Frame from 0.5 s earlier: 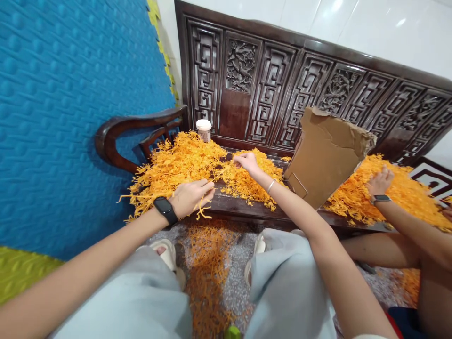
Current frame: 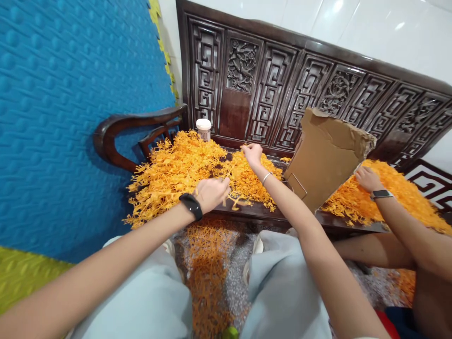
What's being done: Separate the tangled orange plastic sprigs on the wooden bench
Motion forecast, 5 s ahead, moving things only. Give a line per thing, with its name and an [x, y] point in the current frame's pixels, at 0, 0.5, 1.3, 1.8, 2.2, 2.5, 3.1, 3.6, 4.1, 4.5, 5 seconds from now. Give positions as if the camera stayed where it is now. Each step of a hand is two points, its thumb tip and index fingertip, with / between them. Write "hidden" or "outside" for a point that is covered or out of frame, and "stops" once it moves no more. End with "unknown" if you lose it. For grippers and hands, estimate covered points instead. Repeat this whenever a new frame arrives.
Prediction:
branched orange plastic stem: [210, 193] [185, 201] [178, 191] [180, 189] [205, 189] [214, 183] [225, 183] [223, 183] [223, 202] [219, 193] [192, 168]
small orange plastic sprig: [244, 148] [275, 162] hidden hidden hidden hidden hidden hidden hidden hidden hidden
small orange plastic sprig: hidden hidden hidden [223, 158] [230, 153] [235, 145] [238, 145] [236, 146] [284, 160] hidden hidden
left hand: [230, 190]/[226, 191] [214, 194]/[209, 195] [200, 183]/[201, 180] [198, 185]/[199, 185] [225, 184]/[219, 187] [231, 176]/[226, 179] [239, 177]/[235, 178] [237, 175]/[234, 176] [238, 191]/[233, 196] [234, 187]/[231, 190] [225, 174]/[214, 155]
right hand: [248, 145]/[248, 150] [273, 161]/[273, 163] [230, 158]/[226, 160] [228, 158]/[227, 158] [237, 154]/[235, 155] [242, 146]/[241, 147] [246, 146]/[244, 147] [243, 145]/[242, 146] [287, 158]/[285, 159] [275, 153]/[274, 154] [235, 171]/[240, 169]

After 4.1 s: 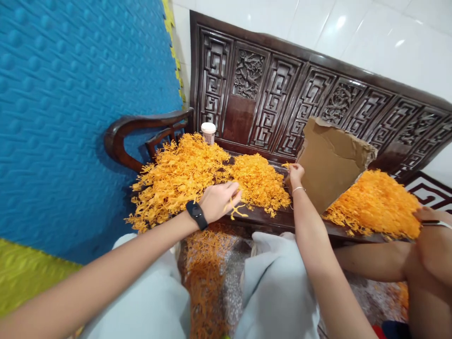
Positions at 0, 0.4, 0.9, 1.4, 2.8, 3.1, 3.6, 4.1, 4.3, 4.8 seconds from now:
branched orange plastic stem: [227, 204] [224, 196] [202, 170] [198, 193] [198, 187] [195, 188] [195, 195] [199, 193] [191, 195] [183, 173]
left hand: [242, 195]/[237, 199] [238, 190]/[235, 193] [233, 178]/[223, 159] [231, 192]/[228, 193] [222, 185]/[221, 185] [219, 188]/[219, 189] [222, 196]/[218, 195] [223, 197]/[219, 200] [222, 204]/[216, 207] [198, 170]/[198, 172]
right hand: [290, 164]/[288, 165] [278, 159]/[277, 159] [243, 175]/[247, 173] [239, 193]/[238, 187] [234, 184]/[230, 186] [228, 189]/[220, 190] [225, 194]/[223, 198] [223, 203]/[226, 211] [225, 211]/[235, 218] [225, 225]/[215, 224]

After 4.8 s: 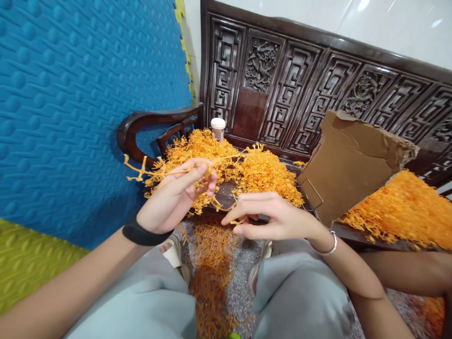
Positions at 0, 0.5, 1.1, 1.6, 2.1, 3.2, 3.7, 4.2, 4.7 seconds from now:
branched orange plastic stem: [194, 171] [215, 194] [205, 184] [186, 179] [191, 182] [224, 205] [203, 200] [211, 199] [229, 272]
small orange plastic sprig: [254, 150] [238, 187] [284, 146] hidden hidden hidden hidden hidden hidden
left hand: [210, 169]/[210, 170] [236, 193]/[235, 193] [211, 169]/[214, 183] [182, 161]/[189, 176] [186, 161]/[196, 174] [222, 179]/[227, 193] [198, 172]/[218, 177] [210, 180]/[228, 175] [245, 244]/[255, 235]
right hand: [240, 231]/[228, 229] [239, 201]/[232, 183] [287, 147]/[285, 144] [259, 158]/[256, 157] [237, 164]/[237, 162] [267, 147]/[267, 152] [281, 158]/[282, 163] [287, 163]/[288, 164] [280, 164]/[280, 161]

